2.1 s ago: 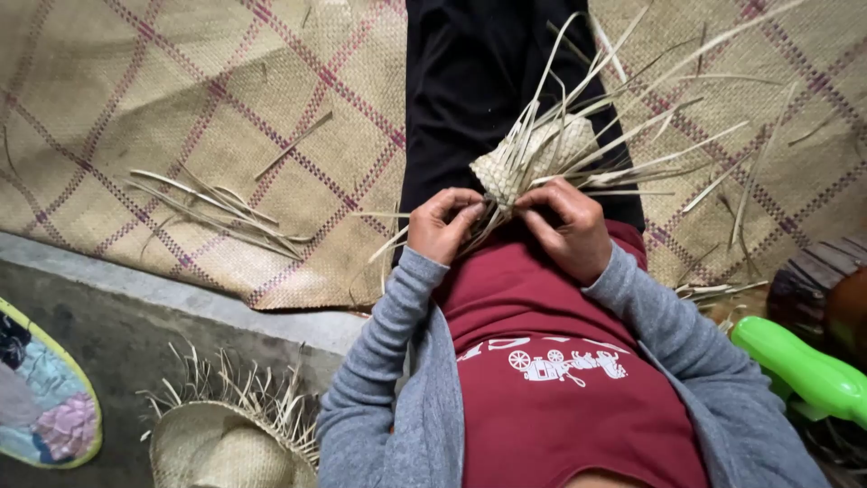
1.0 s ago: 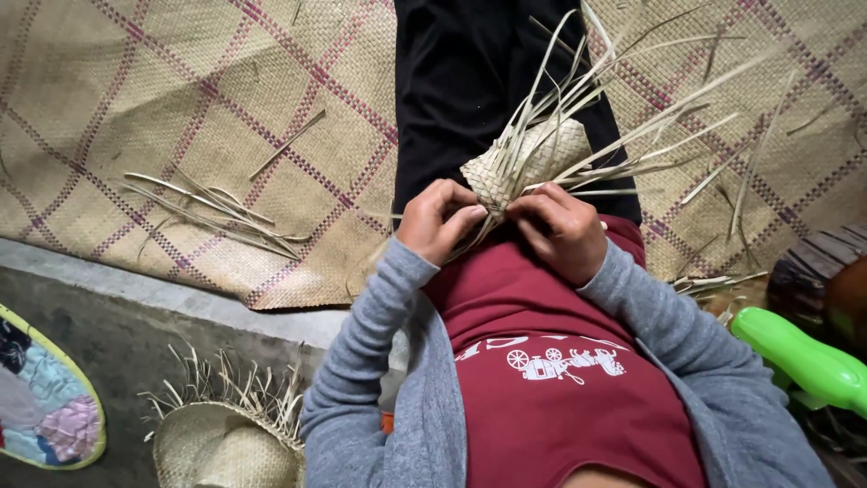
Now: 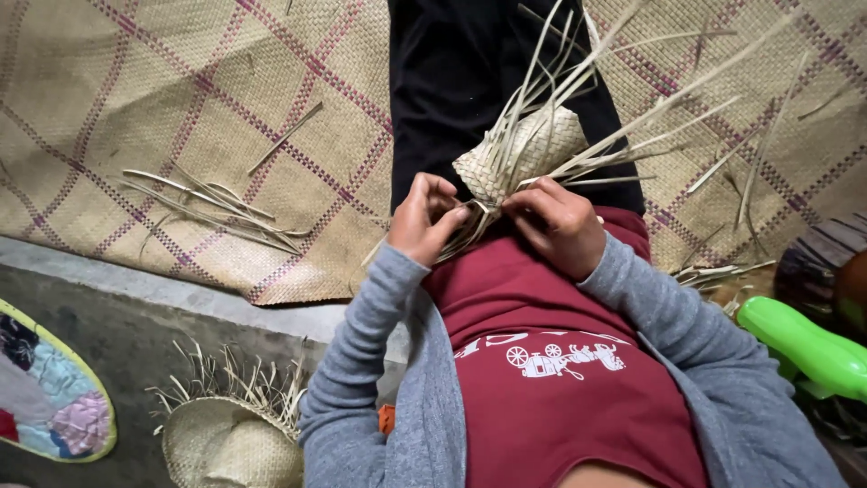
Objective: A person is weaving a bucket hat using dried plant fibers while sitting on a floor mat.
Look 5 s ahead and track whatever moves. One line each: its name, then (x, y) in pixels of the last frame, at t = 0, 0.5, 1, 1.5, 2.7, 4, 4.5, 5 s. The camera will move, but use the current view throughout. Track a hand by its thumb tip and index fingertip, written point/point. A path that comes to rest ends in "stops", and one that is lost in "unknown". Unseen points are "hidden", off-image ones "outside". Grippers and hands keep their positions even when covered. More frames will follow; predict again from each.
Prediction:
small partly woven straw hat: (520, 153) (522, 149) (525, 151) (524, 153) (522, 147) (498, 149) (506, 149) (528, 160)
left hand: (462, 212)/(449, 192) (497, 201)/(453, 181) (488, 206)/(484, 203) (482, 207)/(474, 201) (470, 191)/(463, 191) (476, 185)/(469, 182) (452, 174)/(448, 169) (488, 189)/(487, 181)
right hand: (510, 208)/(508, 206) (511, 202)/(508, 202) (513, 203)/(508, 201) (515, 206)/(510, 206) (528, 210)/(504, 201) (502, 222)/(468, 200) (629, 266)/(599, 247) (737, 330)/(738, 318)

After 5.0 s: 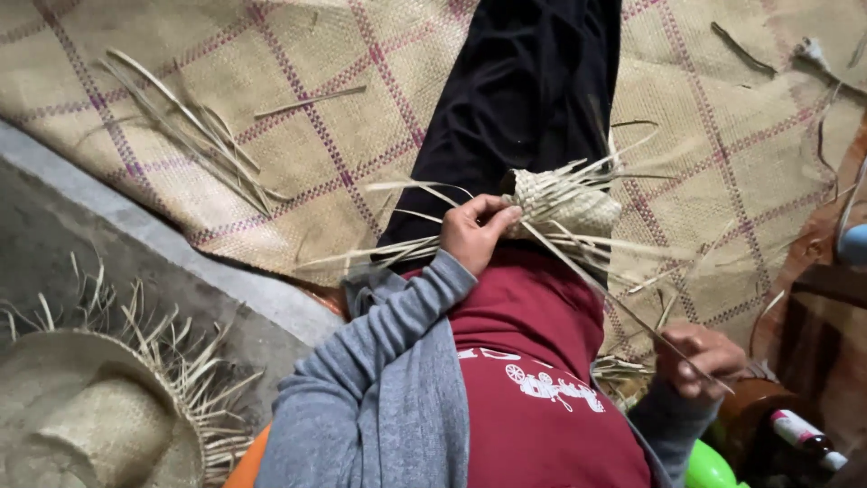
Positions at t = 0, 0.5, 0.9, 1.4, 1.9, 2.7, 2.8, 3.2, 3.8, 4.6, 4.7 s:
small partly woven straw hat: (561, 203) (556, 212) (549, 215) (549, 214) (547, 215) (551, 217) (549, 214) (549, 212) (543, 219) stops
left hand: (513, 215)/(512, 209) (514, 224)/(511, 218) (505, 223)/(501, 216) (507, 221)/(501, 211) (501, 206)/(502, 211) (506, 230)/(504, 199) (504, 229)/(503, 195) (519, 232)/(520, 225) (508, 244)/(517, 196) (512, 249)/(523, 203) (513, 250)/(525, 204)
right hand: (682, 383)/(687, 373) (543, 272)/(554, 275) (514, 252)/(526, 256) (518, 264)/(528, 269) (519, 263)/(529, 267) (534, 303)/(539, 309) (541, 312)/(549, 320) (551, 270)/(553, 209) (549, 220)/(549, 218) (545, 223)/(547, 224) (541, 224)/(545, 226)

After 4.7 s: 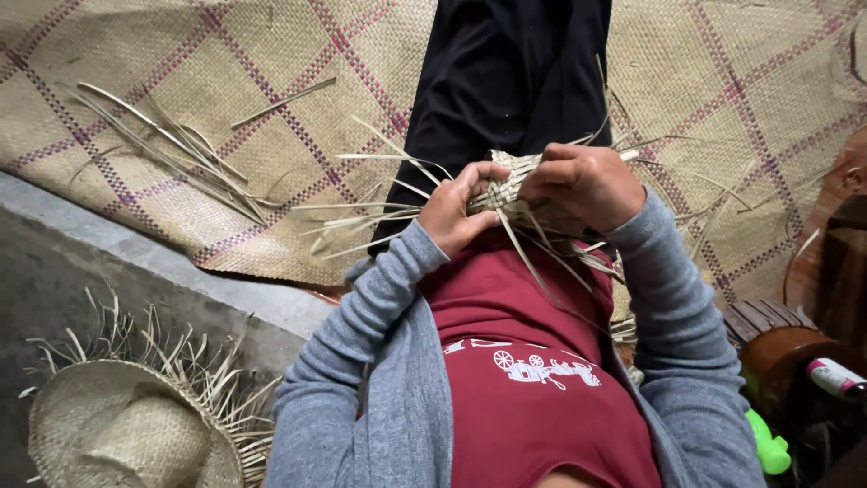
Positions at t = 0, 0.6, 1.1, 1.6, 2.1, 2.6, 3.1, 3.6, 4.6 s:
small partly woven straw hat: (524, 188) (525, 188) (525, 186) (540, 189) (537, 213) (527, 196) (520, 194) (523, 194) (536, 196)
left hand: (503, 222)/(509, 172) (494, 197)/(501, 170) (483, 187)/(501, 171) (515, 195)/(522, 193) (434, 175)/(434, 157) (481, 230)/(479, 225) (480, 216)/(475, 211) (482, 217)/(479, 213) (492, 218)/(502, 209)
right hand: (528, 193)/(532, 194) (533, 188)/(534, 186) (524, 191)/(528, 187) (525, 187)/(532, 183) (528, 192)/(530, 193) (518, 206)/(520, 198) (516, 209)/(523, 200) (523, 213)/(530, 204) (517, 222)/(529, 210)

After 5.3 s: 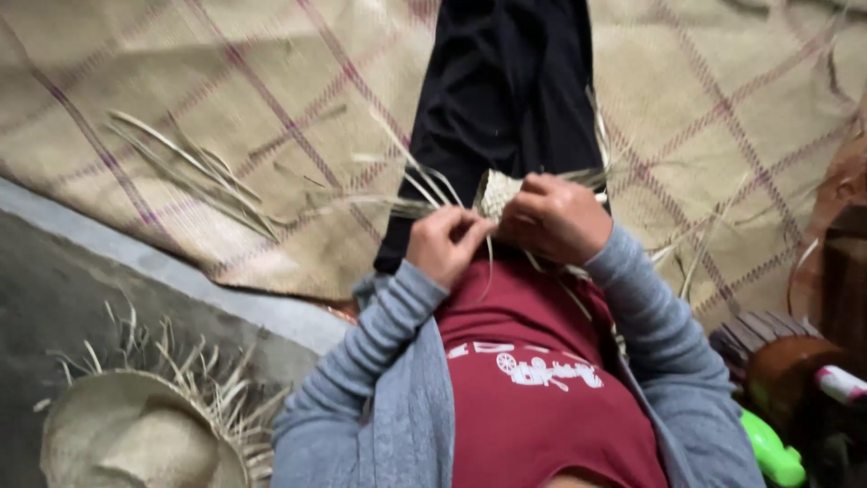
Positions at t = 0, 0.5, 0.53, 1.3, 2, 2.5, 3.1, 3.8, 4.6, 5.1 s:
small partly woven straw hat: (520, 203) (514, 212) (514, 212) (517, 218) (523, 225) (526, 225) (518, 223) stops
left hand: (489, 227)/(481, 227) (482, 239)/(479, 212) (482, 239)/(481, 214) (478, 243)/(481, 231) (475, 239)/(476, 234) (477, 242)/(478, 237) (486, 231)/(485, 236) (493, 229)/(493, 235) (487, 233)/(485, 227) (504, 250)/(484, 235)
right hand: (506, 225)/(516, 219) (508, 231)/(511, 222) (509, 233)/(510, 221) (532, 238)/(522, 225) (664, 189)/(657, 185) (682, 186)/(683, 191) (525, 222)/(535, 214) (520, 240)/(527, 218) (523, 222)/(537, 211) (529, 219)/(543, 211)

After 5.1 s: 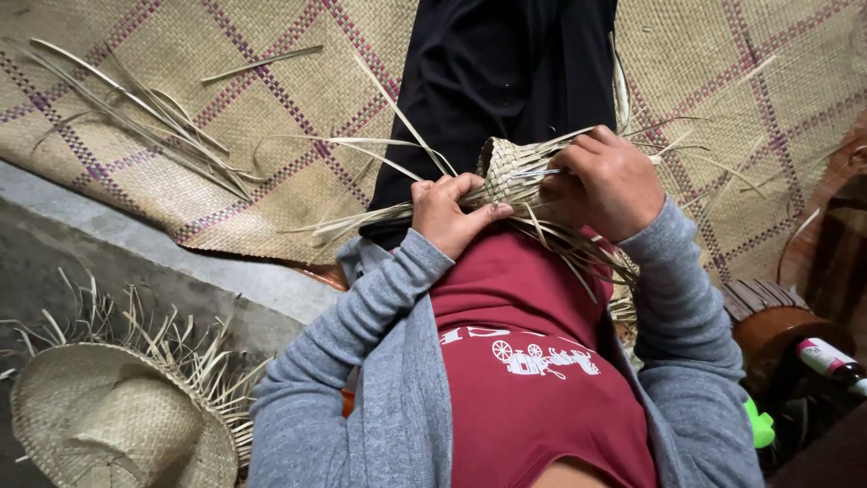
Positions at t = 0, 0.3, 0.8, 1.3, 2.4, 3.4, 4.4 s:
small metal weaving tool: (542, 172) (550, 169) (563, 164) (538, 173) stops
left hand: (512, 211)/(490, 192) (509, 209)/(489, 195) (509, 208)/(490, 196) (510, 208)/(491, 196) (507, 210)/(490, 196) (504, 207)/(491, 197) (487, 192)/(491, 200)
right hand: (544, 178)/(561, 169) (548, 179)/(566, 169) (563, 171)/(577, 161) (542, 179)/(555, 171) stops

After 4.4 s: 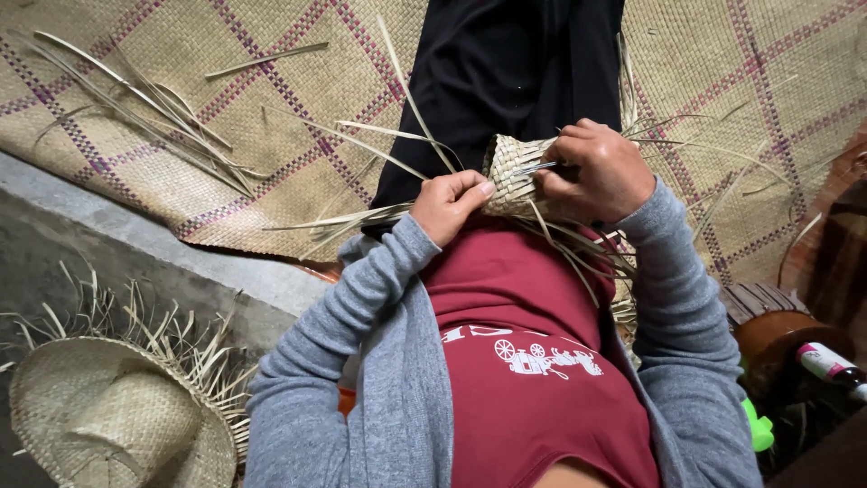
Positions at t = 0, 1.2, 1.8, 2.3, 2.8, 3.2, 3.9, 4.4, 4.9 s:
left hand: (490, 189)/(494, 196) (495, 180)/(492, 185) (490, 182)/(488, 191) (496, 192)/(487, 183) (490, 181)/(486, 187) (488, 179)/(485, 184) (487, 175)/(483, 180) (494, 165)/(487, 174) (498, 179)/(484, 187)

